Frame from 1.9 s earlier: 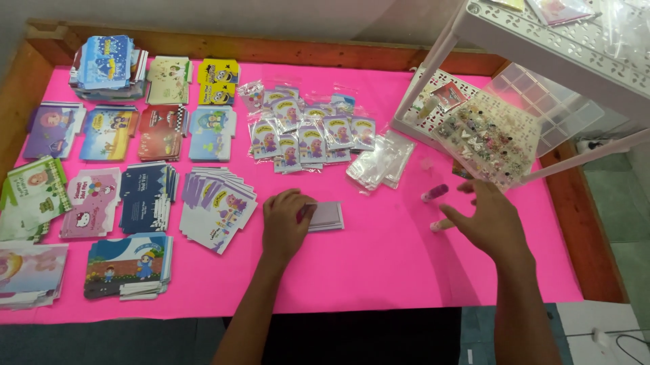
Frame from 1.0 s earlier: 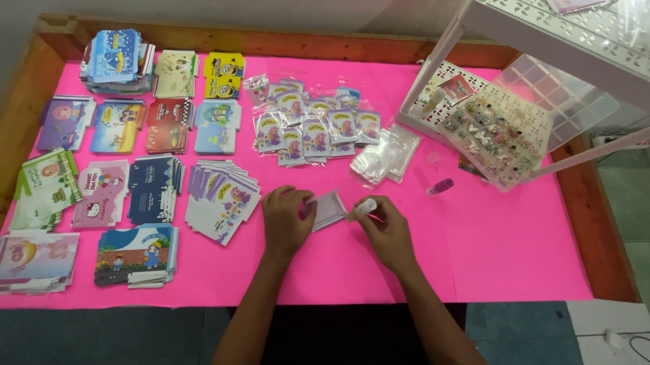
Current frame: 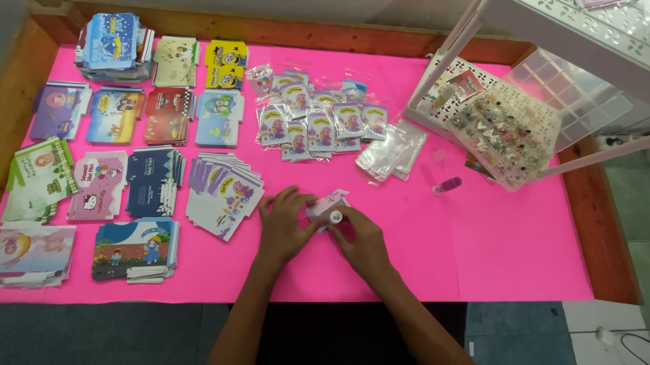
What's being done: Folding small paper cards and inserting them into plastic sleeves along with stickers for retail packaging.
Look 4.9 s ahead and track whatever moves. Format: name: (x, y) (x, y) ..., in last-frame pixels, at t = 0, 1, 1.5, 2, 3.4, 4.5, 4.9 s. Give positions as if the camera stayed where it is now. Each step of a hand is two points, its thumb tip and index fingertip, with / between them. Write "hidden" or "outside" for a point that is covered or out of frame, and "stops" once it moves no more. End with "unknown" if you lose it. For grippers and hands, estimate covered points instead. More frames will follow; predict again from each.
yellowish glue stick with white end: (334, 218) (353, 208) (363, 213) (353, 203) (392, 208) (468, 206) (470, 206)
left hand: (322, 222)/(317, 200) (318, 211)/(318, 195) (333, 224)/(334, 212) stops
right hand: (326, 228)/(333, 212) (340, 219)/(351, 200) (352, 224)/(360, 205) (345, 216)/(350, 198) (384, 220)/(392, 194) (452, 207)/(464, 200) (410, 222)/(415, 207)

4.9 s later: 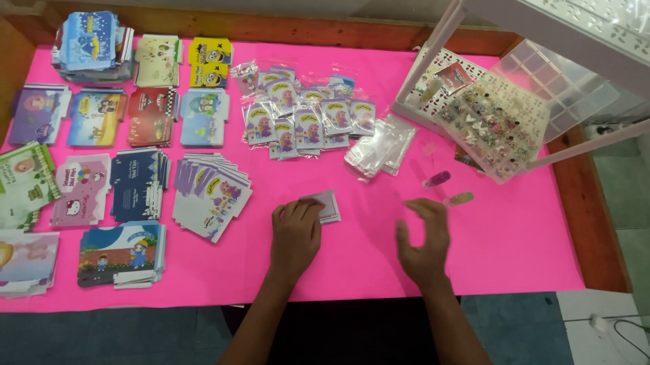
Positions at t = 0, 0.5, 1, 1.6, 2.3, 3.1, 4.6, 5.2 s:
left hand: (315, 218)/(323, 209) (321, 220)/(310, 231) (307, 215)/(311, 202) (302, 217)/(313, 201) (301, 221)/(312, 198) (317, 212)/(320, 195) (319, 217)/(305, 190) (314, 205)/(317, 211)
right hand: (400, 217)/(404, 202) (334, 216)/(330, 207) (331, 227)/(326, 211) (331, 223)/(324, 212) (337, 224)/(339, 202) (325, 220)/(326, 199) (331, 210)/(333, 199) (329, 209)/(334, 189)

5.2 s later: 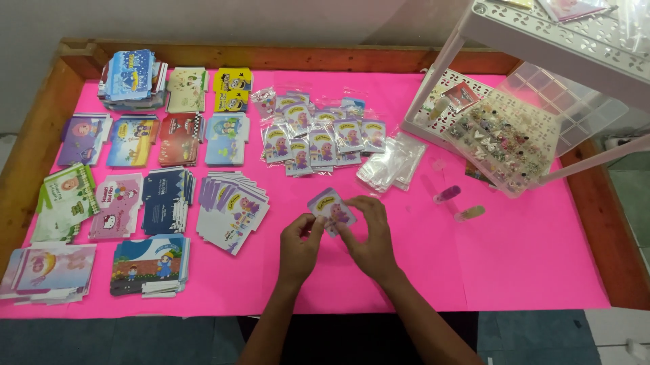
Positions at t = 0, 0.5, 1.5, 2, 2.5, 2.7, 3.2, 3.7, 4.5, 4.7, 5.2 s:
purple and white cartoon paper card: (331, 211) (329, 234) (336, 226) (340, 219) (342, 232) (336, 230) (340, 230) (362, 205) (333, 189) (330, 194) (327, 198)
clear plastic sleeve: hidden hidden (377, 174) (370, 179) (332, 202) (326, 206) (328, 209) (322, 222) (315, 226) (316, 227) (319, 231)
left hand: (325, 218)/(328, 224) (350, 183)/(352, 177) (366, 184)/(364, 180) (364, 180)/(370, 177) (325, 204)/(321, 173) (321, 212)/(318, 184) (318, 216)/(317, 200) (317, 216)/(319, 211) stops
right hand: (339, 222)/(343, 203) (328, 229)/(331, 222) (338, 222)/(342, 216) (344, 214)/(347, 207) (346, 228)/(347, 227) (340, 229)/(341, 227) (343, 226)/(341, 225) (368, 206)/(365, 202) (335, 195)/(334, 193) (334, 199)/(332, 193) (334, 189)/(332, 175)

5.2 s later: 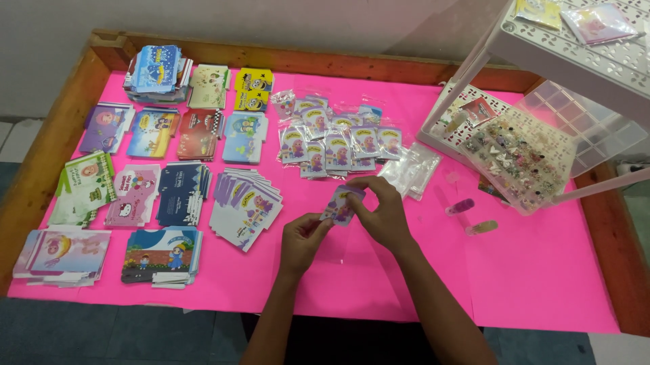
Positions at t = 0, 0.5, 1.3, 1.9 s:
purple and white cartoon paper card: (341, 206) (327, 223) (323, 233) (325, 235)
right hand: (349, 197)/(347, 183) (329, 219)/(323, 202) (331, 224)/(336, 199) (334, 223)/(335, 216)

